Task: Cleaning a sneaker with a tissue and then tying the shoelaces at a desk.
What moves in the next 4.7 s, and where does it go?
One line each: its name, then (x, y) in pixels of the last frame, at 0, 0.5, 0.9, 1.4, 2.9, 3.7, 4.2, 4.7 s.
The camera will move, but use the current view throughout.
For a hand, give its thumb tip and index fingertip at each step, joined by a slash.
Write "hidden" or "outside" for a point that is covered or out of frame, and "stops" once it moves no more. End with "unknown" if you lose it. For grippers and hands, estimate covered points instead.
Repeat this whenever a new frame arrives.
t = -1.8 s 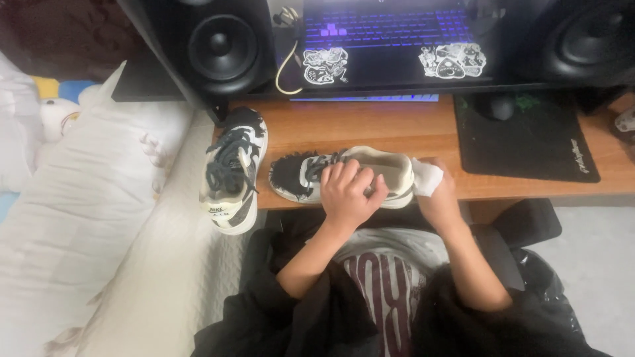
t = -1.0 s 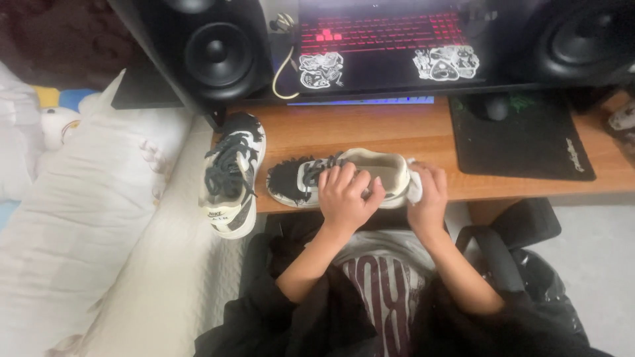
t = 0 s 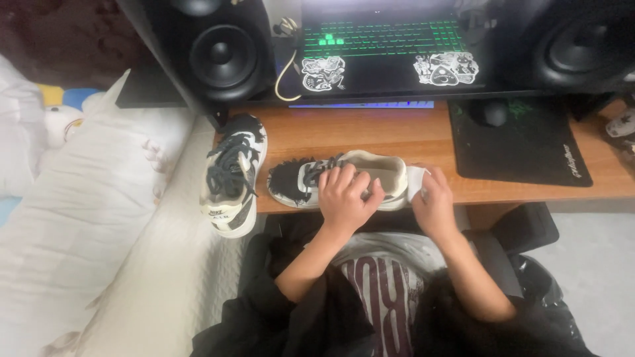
left hand: (377, 181)/(363, 190) (377, 181)/(364, 190) (378, 181)/(365, 190) (375, 182)/(363, 191) (392, 175)/(408, 169) (380, 163)/(396, 157) stops

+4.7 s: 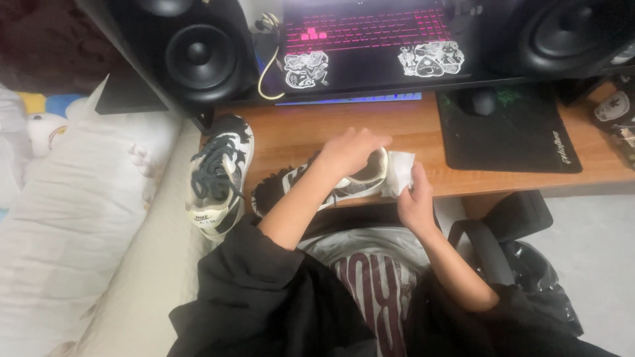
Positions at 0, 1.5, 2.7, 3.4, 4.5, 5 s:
black and white sneaker: (322, 180) (322, 181) (327, 178) (327, 178) (336, 179) (354, 179)
left hand: (362, 156)/(383, 150) (356, 153)/(369, 149) (361, 149)/(381, 143) (369, 154)/(389, 152) (306, 223)/(299, 168) (328, 221)/(310, 179)
right hand: (400, 174)/(399, 164) (398, 174)/(398, 165) (409, 175)/(402, 156) (401, 174)/(396, 158) (406, 167)/(400, 154) (416, 167)/(415, 156)

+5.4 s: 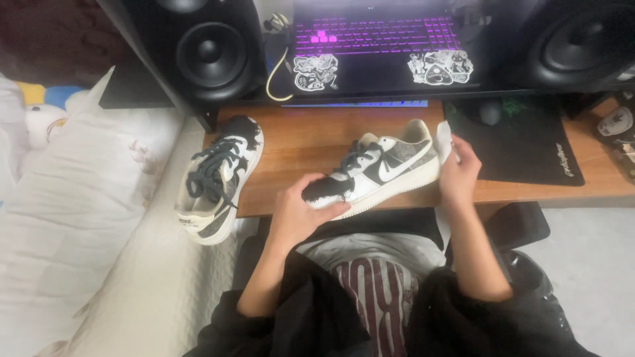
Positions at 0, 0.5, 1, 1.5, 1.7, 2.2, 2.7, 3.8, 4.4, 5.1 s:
black and white sneaker: (375, 171) (380, 170) (376, 165) (386, 168) (389, 175) (390, 181) (391, 187) (382, 180) (378, 177) (384, 186)
white tissue: (443, 141) (401, 169) (425, 136) (361, 203) (377, 182) (385, 169) (447, 140) (412, 162) (415, 161) (428, 156)
left hand: (349, 210)/(325, 177) (354, 193)/(326, 177) (351, 198)/(331, 173) (363, 225)/(343, 169) (366, 231)/(345, 175) (369, 242)/(349, 186) (365, 244)/(352, 189) (366, 232)/(348, 185) (360, 225)/(344, 181) (365, 236)/(351, 187)
right hand: (445, 146)/(442, 138) (418, 166)/(412, 157) (439, 142)/(433, 135) (363, 199)/(353, 191) (395, 172)/(385, 166) (400, 166)/(392, 161) (458, 147)/(447, 137) (429, 168)/(422, 156) (428, 163)/(417, 156) (447, 158)/(439, 149)

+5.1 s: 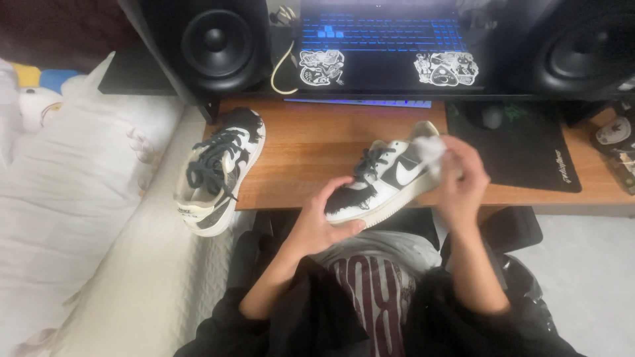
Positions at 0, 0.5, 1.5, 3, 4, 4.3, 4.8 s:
black and white sneaker: (385, 179) (385, 176) (389, 166) (383, 158) (382, 163) (390, 163) (374, 160)
white tissue: (430, 152) (432, 137) (390, 172) (362, 182) (371, 188) (351, 212) (350, 214)
left hand: (364, 229)/(351, 180) (365, 228)/(352, 177) (364, 213)/(349, 169) (330, 190)/(344, 168) (391, 149)/(382, 117) (401, 154)/(395, 149) (372, 140)/(360, 147)
right hand: (449, 154)/(441, 145) (448, 142)/(439, 134) (398, 179)/(388, 170) (374, 185)/(369, 180) (368, 210)/(362, 204) (360, 220)/(350, 218) (350, 235)/(341, 233)

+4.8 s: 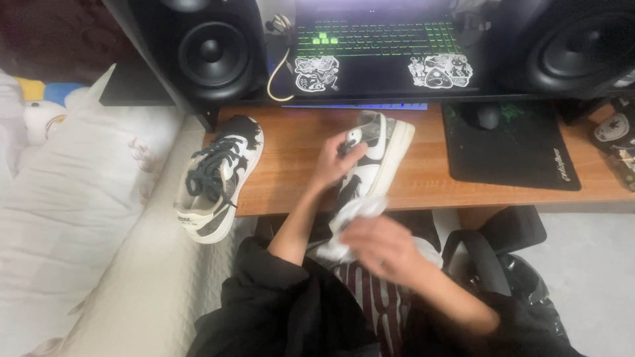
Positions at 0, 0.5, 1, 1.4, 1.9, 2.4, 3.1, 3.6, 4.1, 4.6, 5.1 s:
black and white sneaker: (373, 169) (377, 172) (378, 173) (377, 170) (373, 182) (362, 197) (359, 198) (365, 192) (361, 195) (360, 193) (365, 189)
white tissue: (349, 224) (377, 209) (355, 232) (371, 215) (379, 172) (392, 147) (376, 145) (342, 192) (410, 139) (408, 150) (313, 233)
left hand: (371, 149)/(359, 156) (375, 147)/(361, 159) (381, 145)/(364, 158) (380, 150)/(364, 158) (366, 149)/(362, 163) (362, 152)/(364, 181) (357, 148)/(362, 174) (353, 153)/(353, 168) (360, 154)/(359, 182) (359, 151)/(355, 180) (356, 153)/(365, 169)
right hand: (351, 246)/(341, 243) (383, 207)/(376, 205) (338, 255)/(336, 258) (377, 208)/(374, 208) (380, 173)/(374, 171) (401, 152)/(395, 146) (384, 146)/(378, 142) (351, 194)/(335, 191) (416, 142)/(411, 137) (422, 153)/(412, 144) (305, 262)/(293, 258)

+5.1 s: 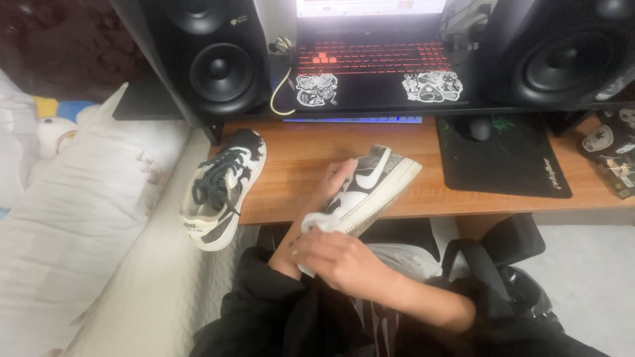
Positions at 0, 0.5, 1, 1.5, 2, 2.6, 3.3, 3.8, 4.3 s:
black and white sneaker: (364, 194) (361, 199) (360, 199) (356, 201) (353, 205) (353, 206) (359, 200) (365, 194) (366, 196)
white tissue: (314, 233) (367, 202) (412, 166) (399, 166) (374, 163) (377, 153) (396, 146) (307, 239) (332, 223)
left hand: (355, 160)/(363, 175) (353, 162)/(352, 185) (354, 161)/(353, 187) (351, 162)/(353, 186) (351, 162)/(355, 184) (351, 164)/(351, 185) (351, 164)/(355, 187) (350, 164)/(353, 183) (352, 164)/(360, 180)
right hand: (306, 261)/(294, 258) (372, 204)/(361, 199) (419, 158)/(409, 154) (406, 158)/(403, 152) (387, 161)/(388, 144) (378, 160)/(375, 149) (403, 150)/(396, 152) (315, 247)/(305, 240) (335, 240)/(330, 234)

